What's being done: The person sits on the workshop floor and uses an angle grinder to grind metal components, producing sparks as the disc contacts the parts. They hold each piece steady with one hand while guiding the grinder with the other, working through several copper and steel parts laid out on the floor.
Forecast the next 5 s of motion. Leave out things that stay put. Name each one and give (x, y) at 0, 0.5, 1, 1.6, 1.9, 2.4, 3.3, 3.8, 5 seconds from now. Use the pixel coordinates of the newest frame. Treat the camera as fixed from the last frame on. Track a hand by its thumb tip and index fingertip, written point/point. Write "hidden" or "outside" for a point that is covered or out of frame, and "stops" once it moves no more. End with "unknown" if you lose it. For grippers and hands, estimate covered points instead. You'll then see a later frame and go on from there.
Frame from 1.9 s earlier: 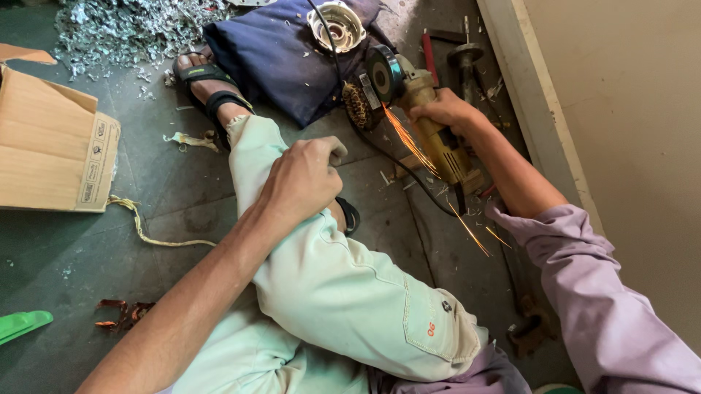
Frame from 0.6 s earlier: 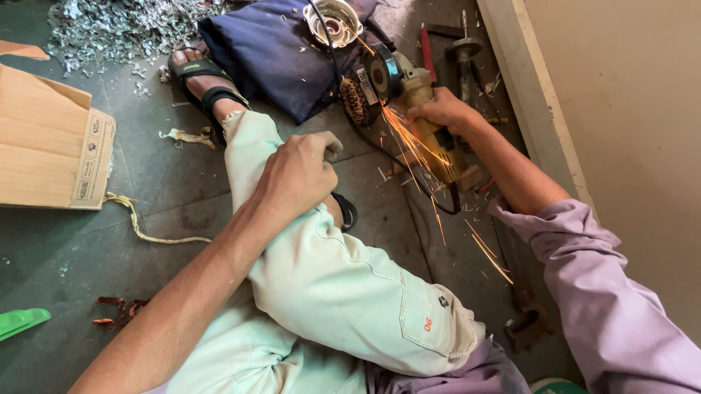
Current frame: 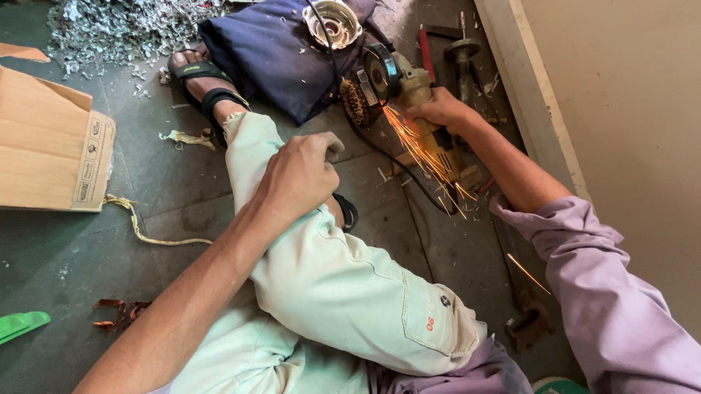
right hand: (407, 115)/(411, 105) (408, 113)/(412, 103) (406, 111)/(413, 101) (406, 109)/(418, 97) (406, 109)/(417, 99) (406, 105)/(420, 95) (413, 115)/(435, 104) (415, 118)/(432, 108) (409, 122)/(421, 115)

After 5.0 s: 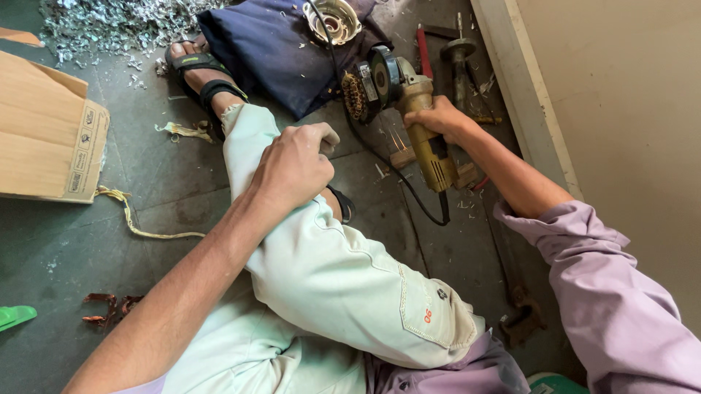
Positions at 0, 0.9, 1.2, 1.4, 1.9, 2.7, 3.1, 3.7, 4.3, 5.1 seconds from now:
right hand: (405, 121)/(417, 114) (403, 120)/(414, 112) (402, 119)/(409, 111) (402, 118)/(415, 109) (399, 116)/(413, 106) (399, 117)/(409, 107) (397, 115)/(408, 104) (398, 115)/(410, 104) (397, 116)/(407, 102) (395, 111)/(410, 96)

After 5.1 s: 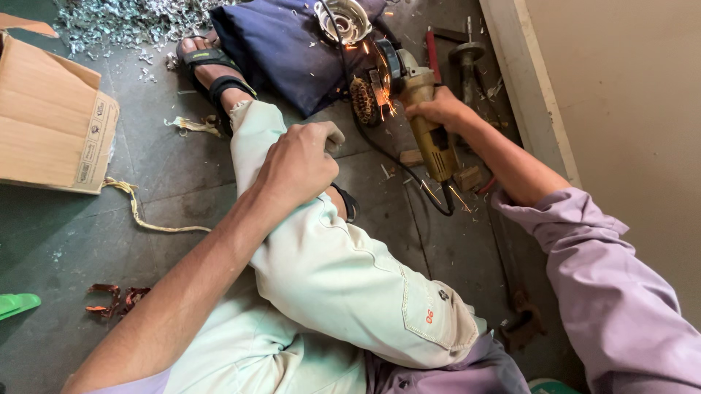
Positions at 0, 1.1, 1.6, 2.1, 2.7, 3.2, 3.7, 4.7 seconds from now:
yellow angle grinder: (422, 106) (433, 121) (433, 125) stops
right hand: (402, 112)/(416, 98) (419, 128)/(433, 115) (419, 134)/(427, 121) (417, 134)/(421, 121) (415, 134)/(423, 120) stops

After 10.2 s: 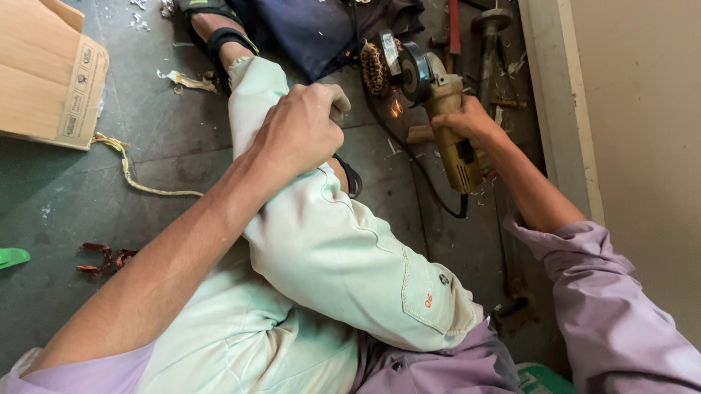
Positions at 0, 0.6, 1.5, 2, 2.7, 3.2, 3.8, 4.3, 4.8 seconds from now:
yellow angle grinder: (447, 115) (447, 114) (446, 114) (445, 107) (483, 126) (472, 163) (475, 168) (470, 179) (495, 198)
motor stator with copper windings: (380, 65) (380, 65) (380, 65) (380, 65) (380, 65) (379, 86) (366, 112) (414, 103) (432, 115)
left hand: (324, 124)/(342, 110) (320, 124)/(339, 109) (320, 122)/(337, 108) (323, 122)/(337, 108) (338, 76)/(327, 76) (377, 91)/(354, 77) (355, 84)/(357, 89) (383, 90)/(379, 86) (446, 99)/(442, 101)
right hand: (432, 121)/(441, 105) (431, 121)/(445, 101) (428, 119)/(436, 104) (428, 113)/(433, 101) (470, 128)/(472, 124) (464, 161)/(464, 157) (467, 168)/(468, 159) (463, 178)/(471, 166) (488, 193)/(489, 192)

